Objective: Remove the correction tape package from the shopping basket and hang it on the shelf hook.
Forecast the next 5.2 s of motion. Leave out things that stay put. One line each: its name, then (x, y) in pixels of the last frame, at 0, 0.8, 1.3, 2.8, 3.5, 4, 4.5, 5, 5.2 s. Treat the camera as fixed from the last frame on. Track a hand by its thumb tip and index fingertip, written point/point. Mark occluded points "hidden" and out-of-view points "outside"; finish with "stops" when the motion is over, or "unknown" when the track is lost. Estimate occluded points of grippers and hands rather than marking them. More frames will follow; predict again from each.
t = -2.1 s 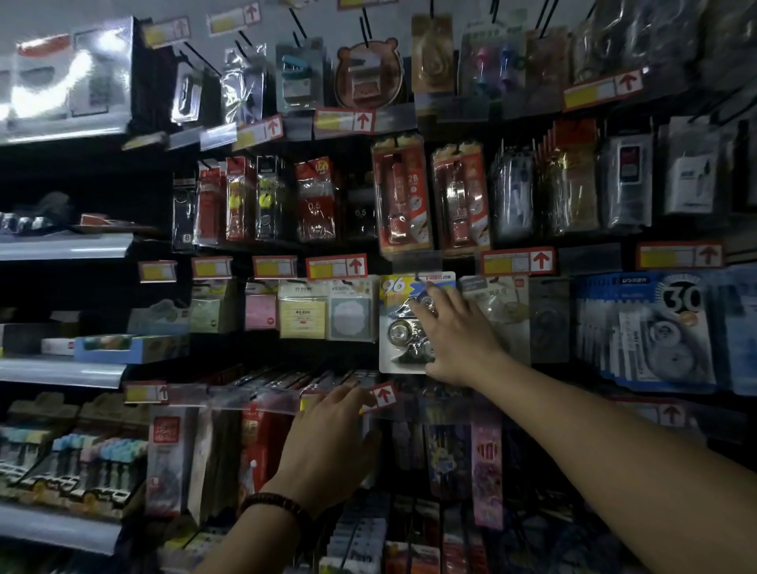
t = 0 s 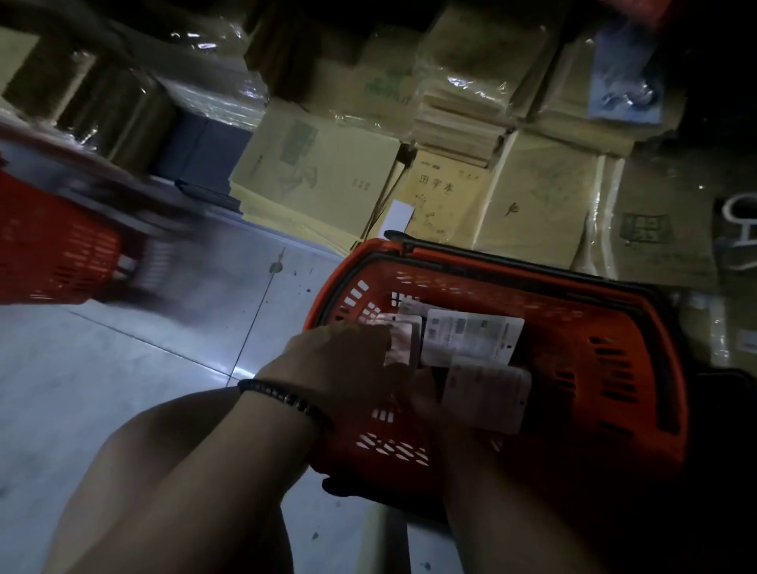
beige correction tape package: hidden (398, 349) (507, 329) hidden hidden hidden hidden hidden hidden

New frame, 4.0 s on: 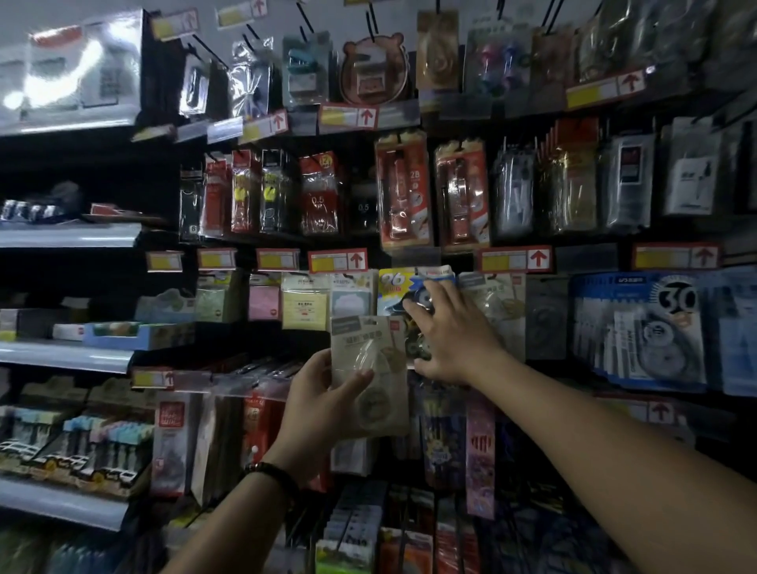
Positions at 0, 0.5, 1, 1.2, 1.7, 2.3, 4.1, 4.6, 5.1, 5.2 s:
beige correction tape package: (369, 376) (372, 375) (455, 368) (483, 348) (494, 320) (490, 320) hidden hidden hidden hidden
left hand: (368, 374)/(358, 353) (372, 369)/(362, 351) (455, 365)/(447, 348) (465, 369)/(447, 338) (470, 379)/(463, 359) (478, 403)/(479, 397) outside outside outside outside
right hand: (412, 362)/(410, 295) (425, 349)/(420, 310) (474, 422)/(458, 339) (497, 400)/(491, 328) (505, 359)/(500, 299) (507, 360)/(493, 302) unknown

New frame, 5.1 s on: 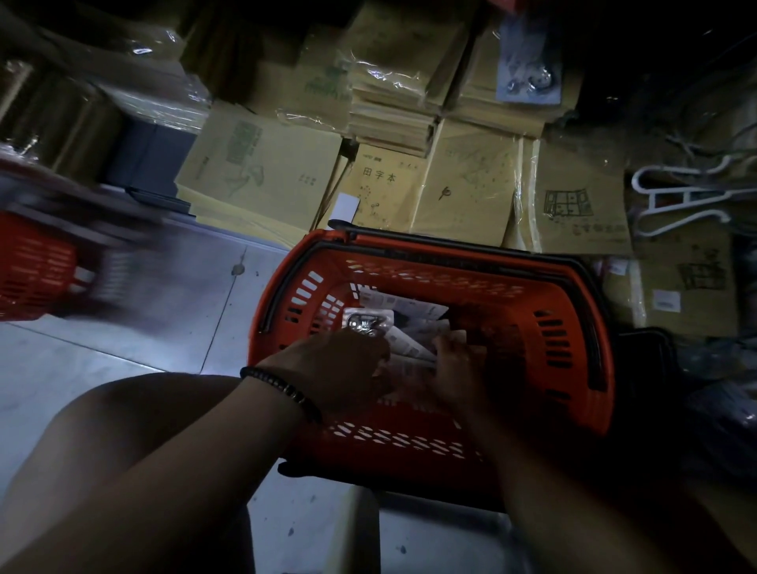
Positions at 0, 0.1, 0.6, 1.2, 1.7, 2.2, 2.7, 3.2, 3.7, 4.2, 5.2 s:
yellow and blue 96 correction tape package: hidden hidden (415, 374) (385, 457) hidden hidden hidden hidden hidden hidden hidden
left hand: (389, 376)/(385, 360) (387, 378)/(383, 363) (377, 339)/(368, 332) (329, 442)/(371, 449) unknown
right hand: (418, 372)/(435, 351) (407, 372)/(419, 352) (419, 365)/(425, 335) (578, 431)/(459, 398) unknown

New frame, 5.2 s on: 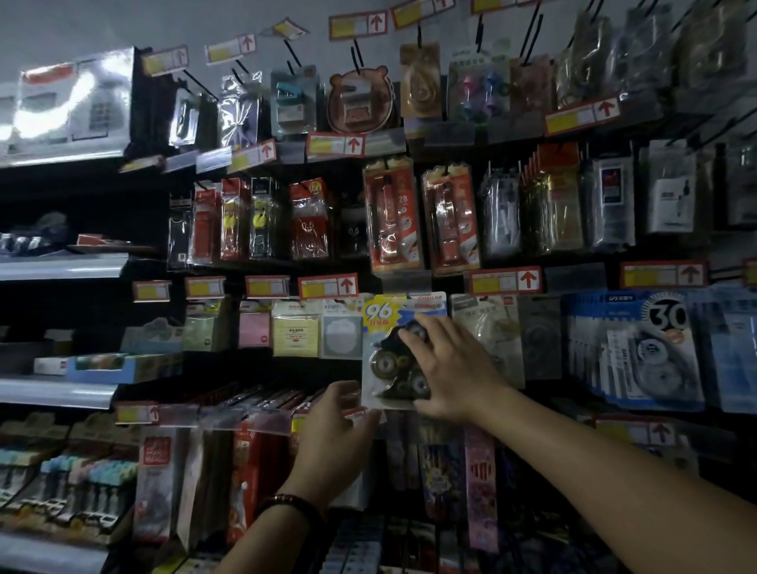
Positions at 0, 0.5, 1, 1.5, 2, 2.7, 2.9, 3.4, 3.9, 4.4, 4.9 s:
yellow and blue 96 correction tape package: (403, 352) (407, 336) (401, 341) (409, 339) (412, 351) stops
left hand: (377, 407)/(367, 387) (381, 414)/(379, 399) (384, 421)/(378, 408) (384, 467)/(384, 450) outside outside outside outside outside outside outside
right hand: (415, 415)/(410, 335) (413, 384)/(406, 310) (404, 386)/(405, 310) (415, 402)/(410, 367) outside outside outside outside outside outside outside

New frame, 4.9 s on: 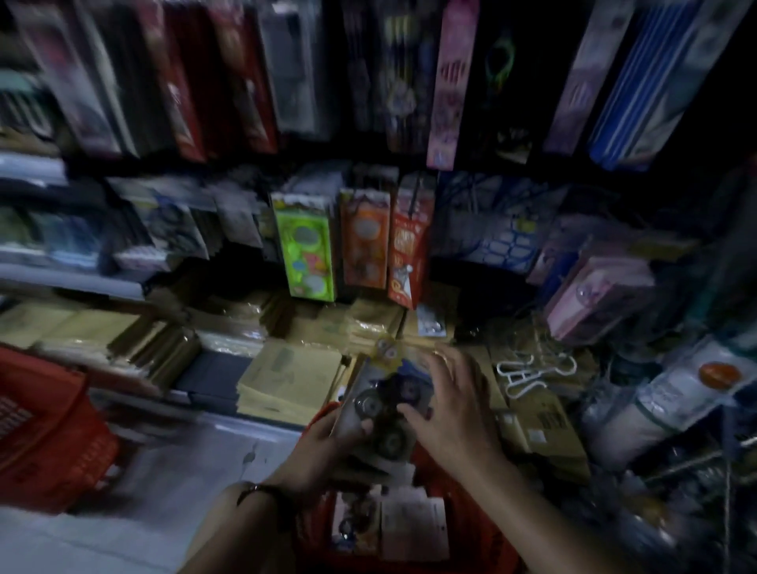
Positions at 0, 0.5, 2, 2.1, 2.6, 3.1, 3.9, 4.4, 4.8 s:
yellow and blue 96 correction tape package: (388, 408) (396, 291) outside outside outside outside hidden hidden hidden
yellow and blue 96 correction tape package: hidden (323, 282) outside outside outside outside outside outside outside
left hand: (374, 428)/(373, 417) (384, 341)/(372, 314) outside outside outside outside outside outside outside
right hand: (397, 408)/(417, 353) (391, 364)/(417, 254) outside outside outside outside outside outside outside

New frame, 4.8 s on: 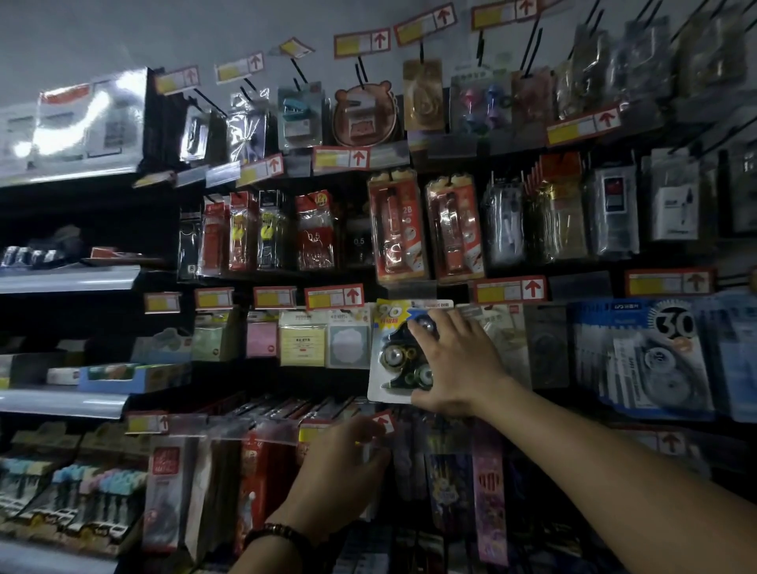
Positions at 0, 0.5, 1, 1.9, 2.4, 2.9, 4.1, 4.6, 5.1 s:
left hand: (388, 442)/(388, 428) (399, 489)/(386, 487) outside unknown
right hand: (409, 394)/(414, 318) (431, 431)/(427, 394) outside outside unknown

